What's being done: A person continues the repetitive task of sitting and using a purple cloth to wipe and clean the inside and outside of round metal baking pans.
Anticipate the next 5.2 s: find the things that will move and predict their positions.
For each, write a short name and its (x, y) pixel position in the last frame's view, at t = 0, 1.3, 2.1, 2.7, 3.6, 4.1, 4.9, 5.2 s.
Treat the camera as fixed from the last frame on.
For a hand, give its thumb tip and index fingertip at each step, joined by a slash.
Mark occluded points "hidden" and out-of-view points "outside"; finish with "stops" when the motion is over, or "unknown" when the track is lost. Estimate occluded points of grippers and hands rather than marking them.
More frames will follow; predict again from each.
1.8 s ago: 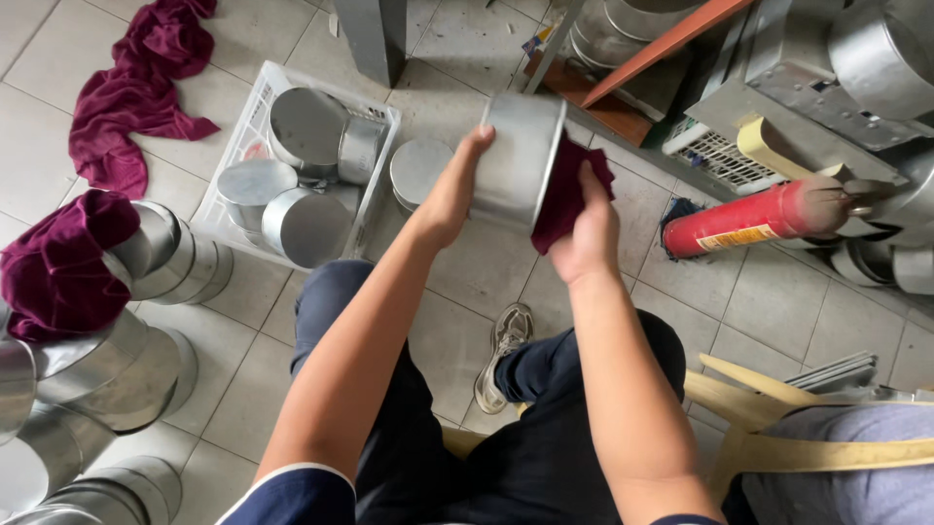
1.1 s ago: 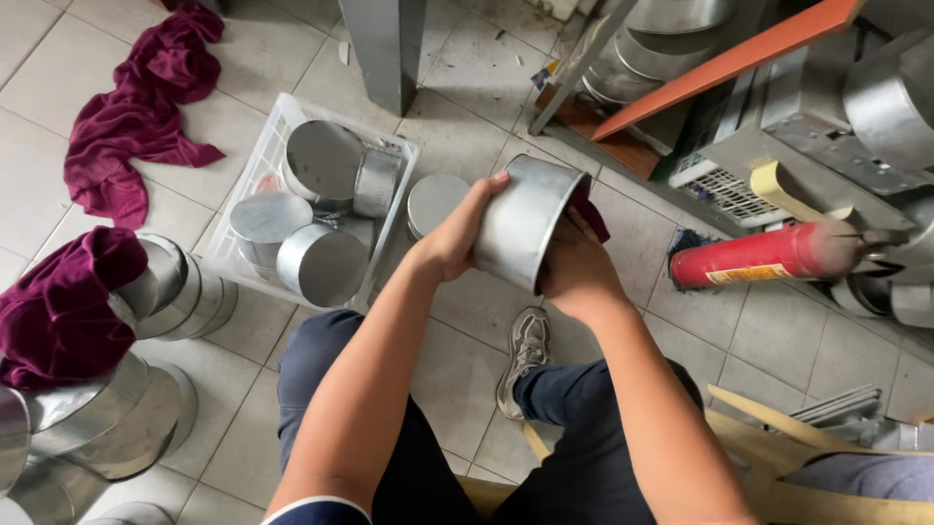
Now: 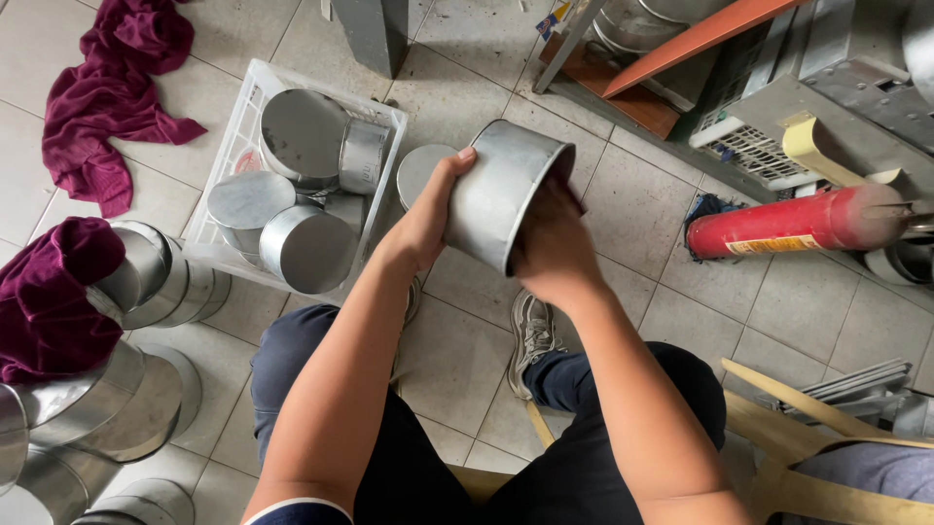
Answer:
round metal baking pan: (508, 197) (500, 220) (465, 162) (476, 209) (476, 366) (500, 375) (475, 216) (495, 209)
small purple wiping cloth: (562, 197) (588, 180) (442, 216) (515, 176) (513, 367) (542, 360) (515, 169) (541, 166)
left hand: (477, 144)/(498, 178) (442, 155)/(481, 174) (395, 141)/(410, 166) (441, 167)/(451, 215) (479, 356)/(468, 366) (498, 352)/(490, 355) (420, 124)/(471, 174) (454, 123)/(494, 169)
right hand: (503, 238)/(508, 205) (562, 164)/(550, 185) (440, 297)/(426, 254) (510, 196)/(501, 163) (514, 387)/(504, 340) (537, 382)/(530, 322) (497, 246)/(485, 187) (518, 220)/(511, 164)

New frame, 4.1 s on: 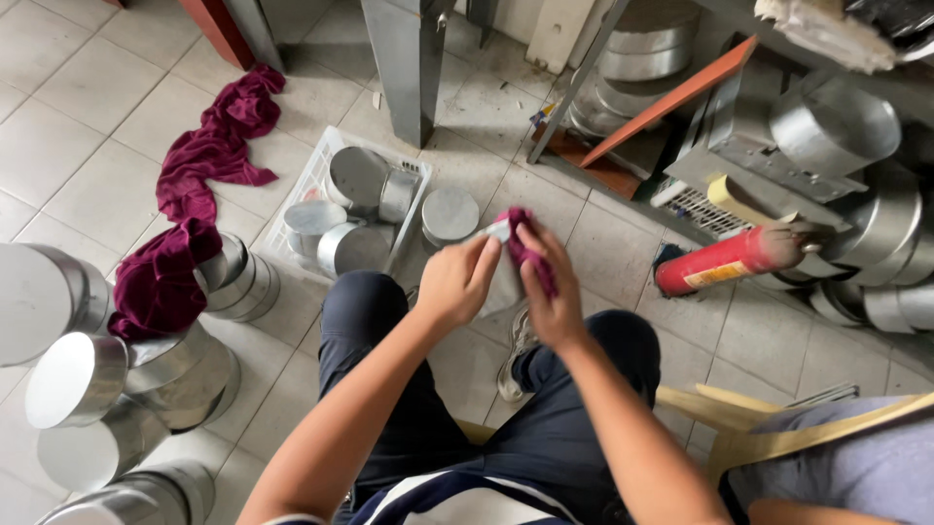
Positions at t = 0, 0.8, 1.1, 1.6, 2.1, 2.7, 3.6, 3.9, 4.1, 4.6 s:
round metal baking pan: (499, 267) (484, 168) (497, 174) (479, 180) (510, 197) (525, 181) (501, 183) (508, 181) (492, 182) (476, 175)
small purple wiping cloth: (525, 248) (508, 131) (525, 138) (511, 162) (570, 157) (607, 156) (526, 162) (553, 164) (520, 164) (499, 162)
left hand: (497, 241)/(492, 262) (454, 106)/(482, 147) (473, 114)/(497, 153) (467, 128)/(475, 170) (472, 162)/(471, 128) (467, 371)/(468, 366) (499, 148)/(485, 175) (494, 139)/(482, 174) (488, 139)/(473, 171) (474, 133)/(468, 170)
right hand: (522, 261)/(517, 224) (497, 178)/(490, 143) (511, 174)/(507, 137) (481, 218)/(476, 184) (559, 153)/(547, 169) (594, 144)/(587, 150) (525, 161)/(514, 141) (558, 160)/(537, 150) (510, 200)/(510, 156) (489, 220)/(490, 172)

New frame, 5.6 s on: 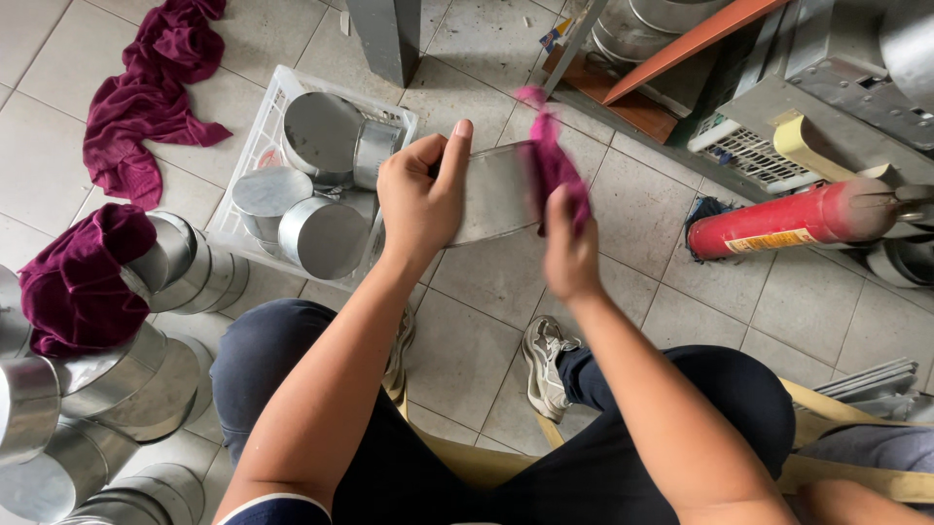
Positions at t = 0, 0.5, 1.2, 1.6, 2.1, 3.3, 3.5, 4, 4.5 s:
round metal baking pan: (489, 194) (480, 174) (506, 157) (520, 203) (524, 191) (510, 196) (501, 190) (526, 195) (516, 217)
small purple wiping cloth: (558, 168) (528, 160) (484, 195) (542, 167) (589, 171) (588, 170) (550, 140) (616, 170) (571, 174)
left hand: (464, 130)/(450, 186) (420, 122)/(448, 167) (424, 139)/(452, 166) (473, 156)/(490, 198) (498, 152)/(479, 209) (461, 130)/(447, 180) (471, 127)/(446, 185) (451, 133)/(465, 170) (509, 155)/(481, 209)
right hand: (558, 169)/(520, 180) (501, 235)/(508, 183) (468, 270)/(459, 213) (505, 226)/(501, 165) (580, 132)/(580, 150) (593, 160)/(572, 161) (549, 189)/(539, 139) (613, 167)/(574, 170) (573, 168)/(559, 180)

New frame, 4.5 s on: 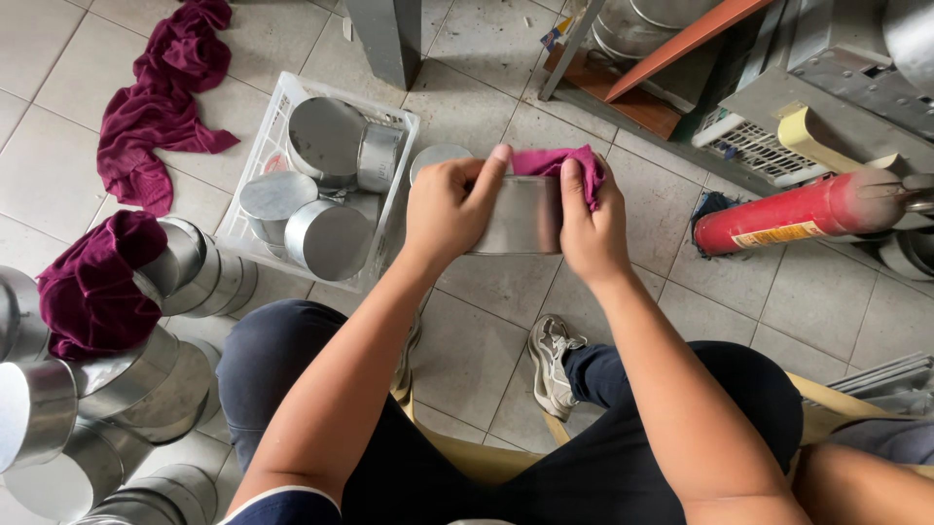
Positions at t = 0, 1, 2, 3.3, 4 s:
round metal baking pan: (514, 213) (486, 185) (486, 180) (500, 187) (546, 165)
small purple wiping cloth: (566, 169) (533, 162) (539, 144) (550, 153) (643, 161)
left hand: (505, 151)/(479, 206) (450, 116)/(432, 190) (426, 138)/(452, 170) (453, 145)/(455, 186) (471, 122)/(479, 150)
right hand: (568, 163)/(555, 175) (540, 195)/(548, 134) (496, 222)/(495, 171) (560, 175)/(534, 135) (620, 145)/(614, 149)

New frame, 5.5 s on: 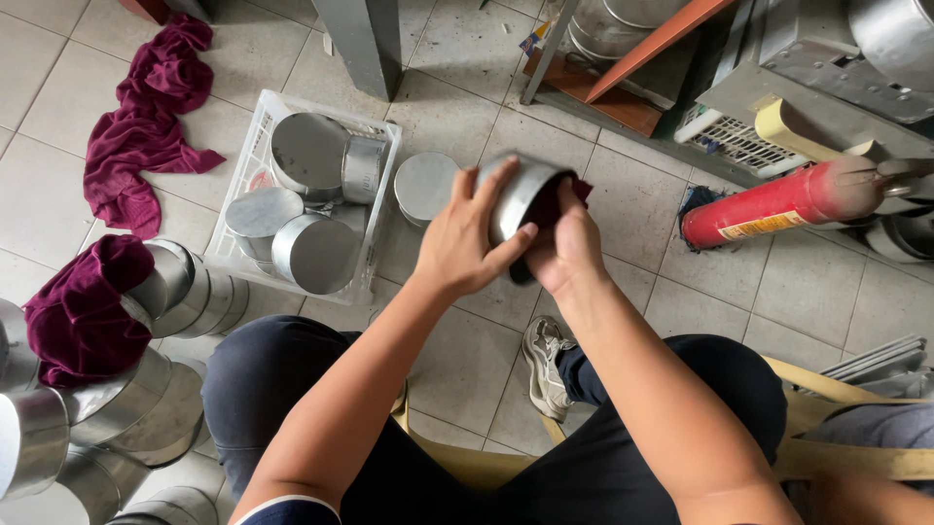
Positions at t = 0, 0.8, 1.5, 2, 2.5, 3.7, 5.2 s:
round metal baking pan: (522, 209) (521, 209) (501, 195) (526, 185) (479, 205) (475, 173) (517, 185)
small purple wiping cloth: (556, 201) (506, 202) (494, 256) (507, 230) (486, 229) (507, 217) (525, 213)
left hand: (536, 231)/(514, 158) (502, 202)/(498, 146) (501, 206)/(488, 141) (502, 195)/(494, 127) (476, 184)/(461, 142) (475, 175)/(453, 117) (508, 198)/(488, 136)
right hand: (561, 175)/(537, 181) (485, 232)/(473, 200) (480, 244)/(465, 232) (494, 249)/(482, 232) (505, 232)/(486, 211) (507, 190)/(490, 182) (492, 216)/(488, 225)

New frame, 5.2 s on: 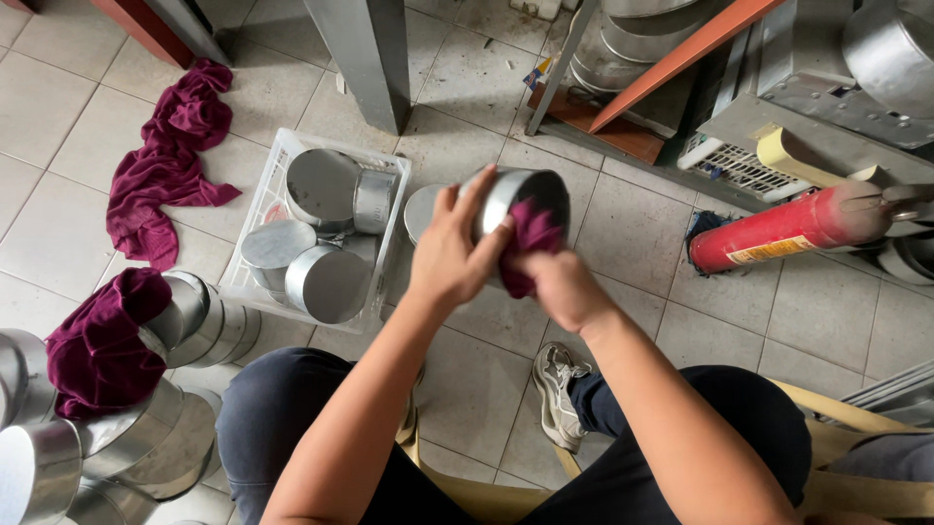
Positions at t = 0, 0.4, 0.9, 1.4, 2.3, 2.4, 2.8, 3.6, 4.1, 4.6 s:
round metal baking pan: (522, 216) (504, 226) (529, 197) (519, 225) (484, 231) (471, 238) (468, 232) (466, 219) (448, 217) (446, 218)
small purple wiping cloth: (531, 242) (515, 236) (570, 223) (618, 199) (539, 196) (505, 211) (509, 203) (514, 220) (508, 225) (507, 222)
left hand: (514, 229)/(494, 169) (500, 226)/(488, 166) (527, 254)/(508, 169) (484, 218)/(471, 151) (458, 186)/(446, 228) (456, 184)/(445, 226) (459, 187)/(445, 221) (481, 203)/(461, 230) (477, 203)/(455, 236) (475, 207)/(455, 241)
right hand: (499, 246)/(495, 255) (510, 277)/(502, 260) (587, 178)/(564, 185) (588, 172)/(568, 191) (507, 223)/(494, 195) (493, 242)/(483, 211) (487, 248)/(492, 204) (493, 247)/(503, 204) (488, 265)/(498, 215) (487, 260)/(508, 211)

